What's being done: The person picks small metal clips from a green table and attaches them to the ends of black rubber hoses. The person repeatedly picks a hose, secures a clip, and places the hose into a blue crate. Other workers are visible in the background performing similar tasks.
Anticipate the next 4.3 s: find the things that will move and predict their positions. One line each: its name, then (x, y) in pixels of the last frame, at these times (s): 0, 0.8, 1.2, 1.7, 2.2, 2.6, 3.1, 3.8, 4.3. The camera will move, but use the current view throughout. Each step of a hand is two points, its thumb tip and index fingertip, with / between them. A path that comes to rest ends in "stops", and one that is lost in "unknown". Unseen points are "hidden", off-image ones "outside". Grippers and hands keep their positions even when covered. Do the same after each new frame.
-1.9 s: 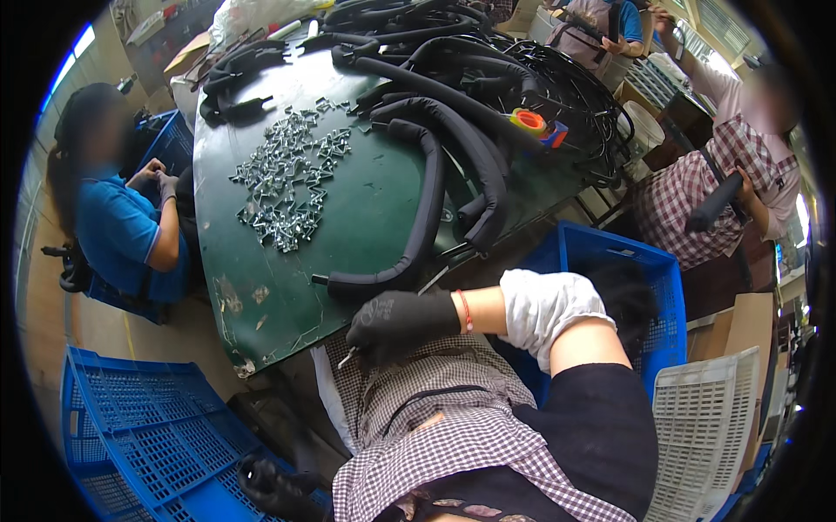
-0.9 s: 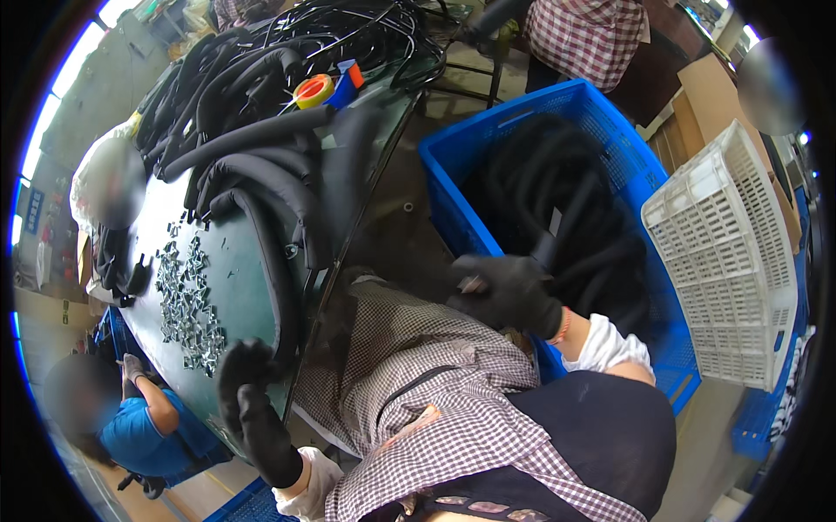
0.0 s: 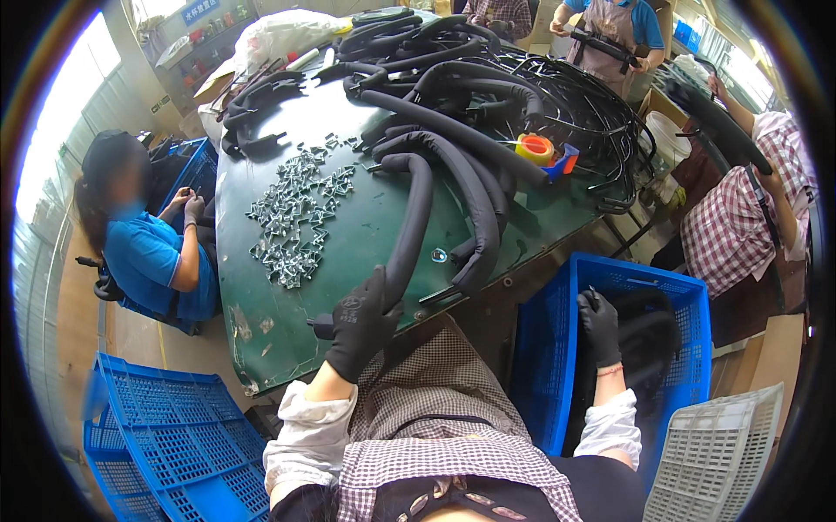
curved black padded hose: (417, 219) (398, 229) (407, 217) (414, 214) (414, 211) (401, 206) (380, 209) (399, 219) (396, 226)
curved black padded hose: (503, 176) (500, 170) (474, 155) (501, 174) (496, 172) (496, 172) (496, 172) (481, 185) (477, 183)
long black padded hose: (457, 130) (457, 130) (457, 130) (457, 130) (457, 130) (460, 141) (487, 81) (489, 153) (483, 149)
thin flat metal tool: (593, 294) (495, 210) (493, 185) (529, 225) (545, 191) hidden hidden (513, 215) (540, 199)
left hand: (398, 307)/(379, 268) (399, 311)/(369, 274) (411, 314)/(378, 266) (421, 311)/(388, 261) (422, 307)/(389, 260) (410, 298)/(376, 254) (396, 307)/(355, 266) (395, 310)/(366, 261) (395, 317)/(365, 269)
right hand: (579, 296)/(585, 293) (480, 213)/(484, 211) (485, 197)/(495, 183) (517, 231)/(517, 222) (528, 201)/(525, 203) (533, 180)/(544, 158) (531, 141)/(545, 131) (499, 222)/(509, 217) (541, 212)/(546, 200)

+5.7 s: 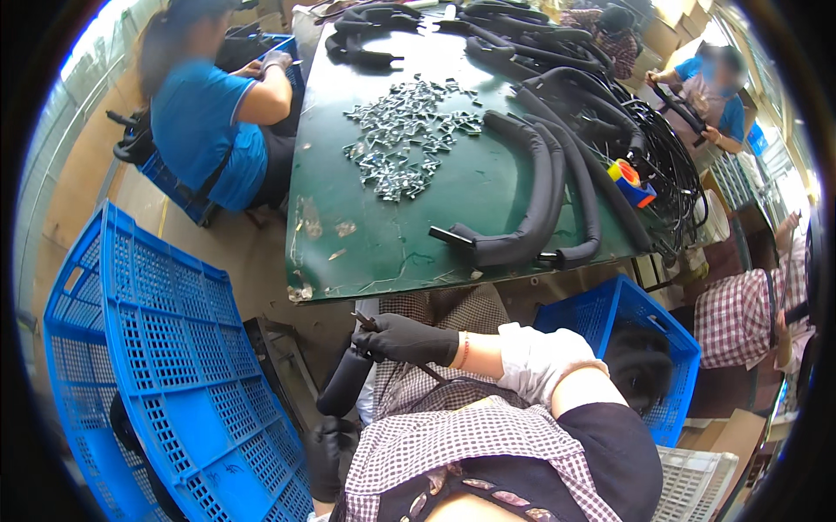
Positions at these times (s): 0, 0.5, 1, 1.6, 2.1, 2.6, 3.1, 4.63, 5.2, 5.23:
curved black padded hose: (345, 381) (337, 361) (342, 360) (345, 346) (332, 332) (332, 341) (338, 355) (338, 371) stops
thin flat metal tool: (366, 322) (399, 237) (440, 177) (416, 169) (432, 315) (414, 321) (419, 369) (407, 343) (404, 366) (405, 365)
small metal spring clip: hidden hidden hidden (407, 173) (393, 327) (389, 352) (394, 364) (400, 376) stops
left hand: (355, 421)/(326, 392) (366, 372)/(344, 345) (360, 370)/(337, 337) (370, 370)/(365, 349) (386, 365)/(374, 348) (403, 366)/(387, 346) (395, 377)/(391, 363) (417, 408)/(398, 377) (423, 410)/(408, 385) (423, 410)/(407, 384)
right hand: (351, 342)/(361, 355) (386, 255)/(388, 245) (421, 189)/(417, 188) (412, 177)/(416, 176) (407, 326)/(395, 315) (395, 347)/(389, 345) (409, 374)/(374, 346) (407, 379)/(412, 373) (404, 387)/(410, 385) (402, 386)/(411, 386)

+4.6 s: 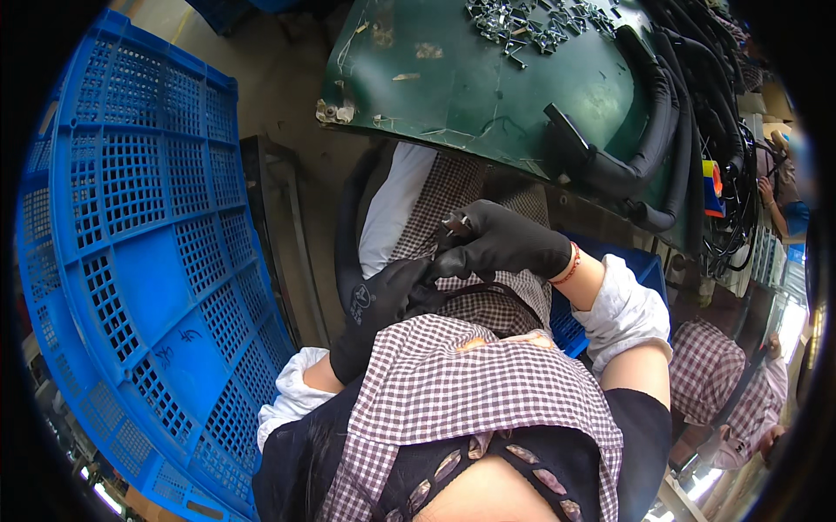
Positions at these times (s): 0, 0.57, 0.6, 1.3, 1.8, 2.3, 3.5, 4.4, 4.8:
curved black padded hose: (347, 228) (350, 227) (351, 226) (352, 222) (350, 235) (257, 359) (349, 206) (333, 230) (345, 220)
thin flat metal tool: (457, 226) (442, 254) (443, 254) (530, 243) (557, 237) (470, 178) (588, 85) (455, 265) (458, 256)
small metal spring clip: (432, 265) (428, 266) (429, 266) (444, 281) (438, 300) hidden hidden hidden hidden
small metal spring clip: hidden hidden hidden hidden hidden hidden (516, 65) (435, 265) (438, 267)
left hand: (429, 305)/(421, 260) (434, 309)/(429, 272) (434, 309)/(428, 271) (439, 310)/(433, 266) (438, 315)/(437, 284) (182, 434)/(138, 408) (386, 252)/(362, 197) (423, 277)/(426, 246) (424, 284)/(429, 251)
right hand: (442, 274)/(447, 265) (434, 283)/(438, 280) (433, 282)/(439, 280) (489, 276)/(486, 268) (495, 285)/(489, 276) (465, 208)/(458, 162) (521, 68)/(529, 61) (442, 282)/(441, 267) (428, 291)/(433, 272)

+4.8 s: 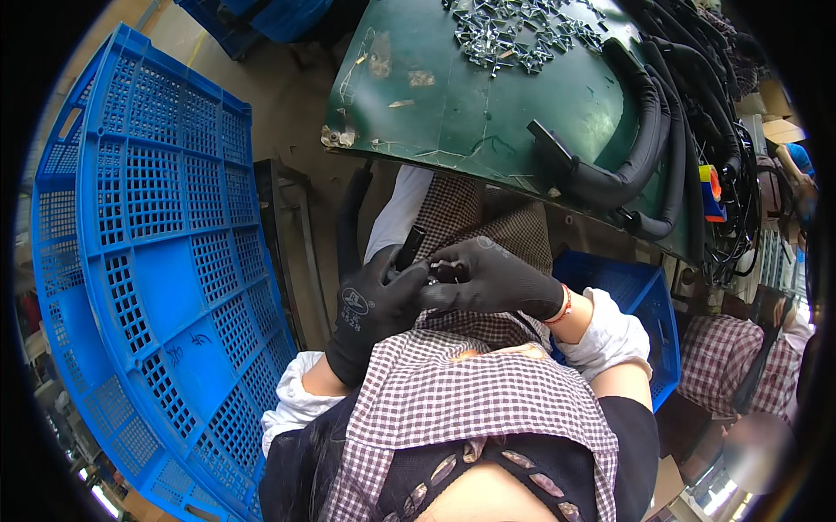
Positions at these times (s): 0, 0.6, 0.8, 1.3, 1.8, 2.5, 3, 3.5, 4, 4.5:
curved black padded hose: (347, 235) (350, 244) (352, 250) (356, 253) (357, 248) (358, 246) (270, 115) (694, 371) (631, 359) (651, 354)
thin flat metal tool: (451, 266) (486, 234) (481, 249) (451, 279) (533, 253) (574, 237) (513, 226) (636, 338) (666, 373) (645, 338)
small metal spring clip: (432, 277) (454, 255) (461, 267) (445, 296) (455, 294) (439, 306) hidden hidden hidden hidden
left hand: (421, 294)/(424, 262) (428, 310)/(445, 289) (435, 320)/(452, 301) (435, 340)/(451, 328) (436, 330)/(455, 316) (429, 322)/(445, 307) (190, 260)/(178, 276) (671, 340)/(701, 307) (575, 313)/(577, 308) (597, 210)/(626, 172)
right hand: (422, 298)/(429, 282) (456, 276)/(459, 256) (468, 294)/(463, 267) (461, 320)/(454, 311) (499, 279)/(490, 271) (515, 277)/(506, 271) (498, 261)/(501, 218) (687, 394)/(700, 329) (670, 361)/(658, 370) (641, 329)/(636, 336)

